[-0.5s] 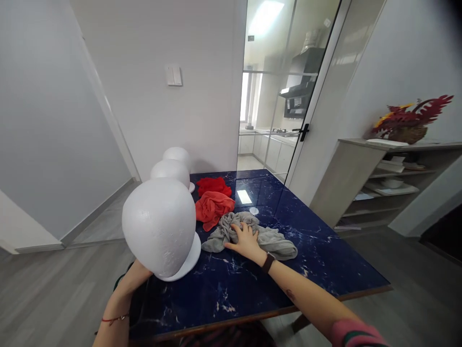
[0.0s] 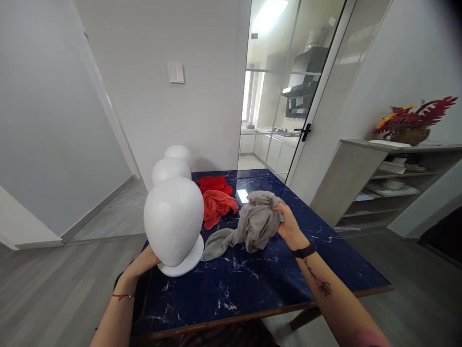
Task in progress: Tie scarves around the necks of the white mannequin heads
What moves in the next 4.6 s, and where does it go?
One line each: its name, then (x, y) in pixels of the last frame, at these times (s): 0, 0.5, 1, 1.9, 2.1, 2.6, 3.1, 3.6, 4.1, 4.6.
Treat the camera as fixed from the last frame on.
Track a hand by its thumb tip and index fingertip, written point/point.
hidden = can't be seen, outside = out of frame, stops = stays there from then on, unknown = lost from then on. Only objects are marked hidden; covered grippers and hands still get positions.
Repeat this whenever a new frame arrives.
gray scarf: (254, 225) (239, 254) (228, 242) (230, 241) (236, 243) (229, 241) stops
right hand: (270, 207)/(270, 208) (244, 214)/(242, 213) (236, 243)/(223, 234) (243, 234)/(237, 225) (260, 212)/(259, 209) (257, 212)/(256, 212) (253, 211)/(254, 213) (257, 210)/(257, 213) (256, 211)/(257, 213) (251, 214)/(250, 214)

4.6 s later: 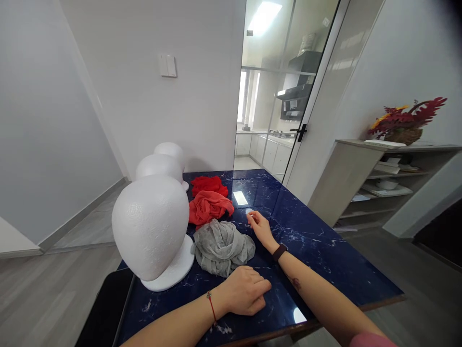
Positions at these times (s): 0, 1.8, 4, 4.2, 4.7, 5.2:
white mannequin head: (152, 230) (151, 229) (230, 202) stops
gray scarf: (223, 248) hidden (288, 216) (288, 216) (292, 215) (305, 217)
left hand: (261, 296)/(264, 294) (177, 256)/(147, 247) (237, 234)/(217, 213) (236, 234)/(217, 211) (236, 234)/(216, 213) (230, 273)/(220, 236)

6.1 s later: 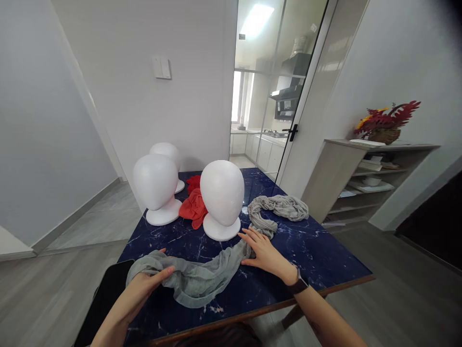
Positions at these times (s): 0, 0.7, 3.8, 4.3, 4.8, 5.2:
gray scarf: (235, 255) (247, 247) (245, 233) (241, 197) (236, 157) (247, 183)
left hand: (173, 266)/(170, 256) (187, 282)/(202, 263) unknown
right hand: (245, 258)/(239, 234) (307, 208)/(301, 208) (339, 201)/(323, 215) unknown

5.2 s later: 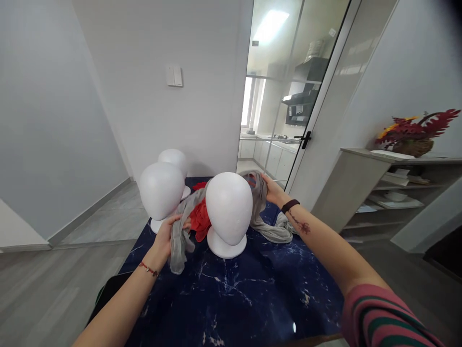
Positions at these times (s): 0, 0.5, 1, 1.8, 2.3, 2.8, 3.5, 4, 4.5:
gray scarf: (256, 198) (260, 239) (251, 266) (243, 271) (277, 271) (262, 220) (219, 223) (234, 246) (233, 252)
left hand: (185, 217)/(182, 217) (202, 244)/(212, 249) (228, 253)/(233, 250) (234, 251)/(239, 247) (234, 252)/(236, 246) (234, 265)/(237, 252) (226, 245)/(232, 251) (228, 249)/(229, 255) (228, 246)/(230, 255)
right hand: (259, 174)/(253, 175) (265, 222)/(256, 224) (243, 250)/(238, 252) (233, 266)/(227, 272) (403, 338)/(343, 322) (341, 247)/(275, 227) (224, 167)/(217, 165) (217, 172)/(219, 173) (242, 204)/(243, 205)

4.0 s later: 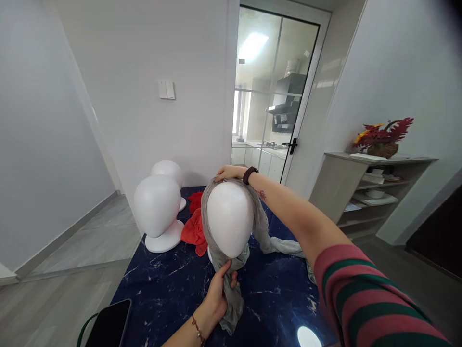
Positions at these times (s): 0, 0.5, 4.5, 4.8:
gray scarf: (238, 258) (237, 264) (221, 256) (223, 260)
right hand: (215, 182)/(218, 183) (242, 213)/(242, 214) (208, 162)/(203, 159) (205, 178)/(202, 176)

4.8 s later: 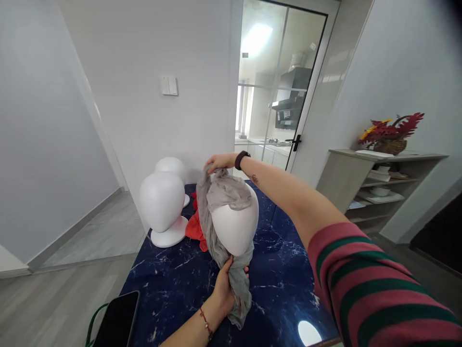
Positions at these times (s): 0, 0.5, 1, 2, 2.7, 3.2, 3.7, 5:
gray scarf: (227, 255) (238, 268) (240, 268) (243, 285) (238, 286) (238, 275) (236, 281) (244, 276)
left hand: (235, 256)/(244, 264) (235, 255)/(243, 264) (235, 255)/(243, 263) (226, 277)/(230, 277) (222, 302)/(226, 289) (243, 310)/(243, 311) (228, 304)/(223, 283) (230, 290)/(245, 269)
right hand: (210, 175)/(206, 173) (272, 200)/(264, 202) (278, 223)/(270, 225) (254, 285)/(252, 288) (240, 291)/(236, 295) (234, 285)/(227, 284) (237, 284)/(237, 287) (244, 271)/(242, 273)

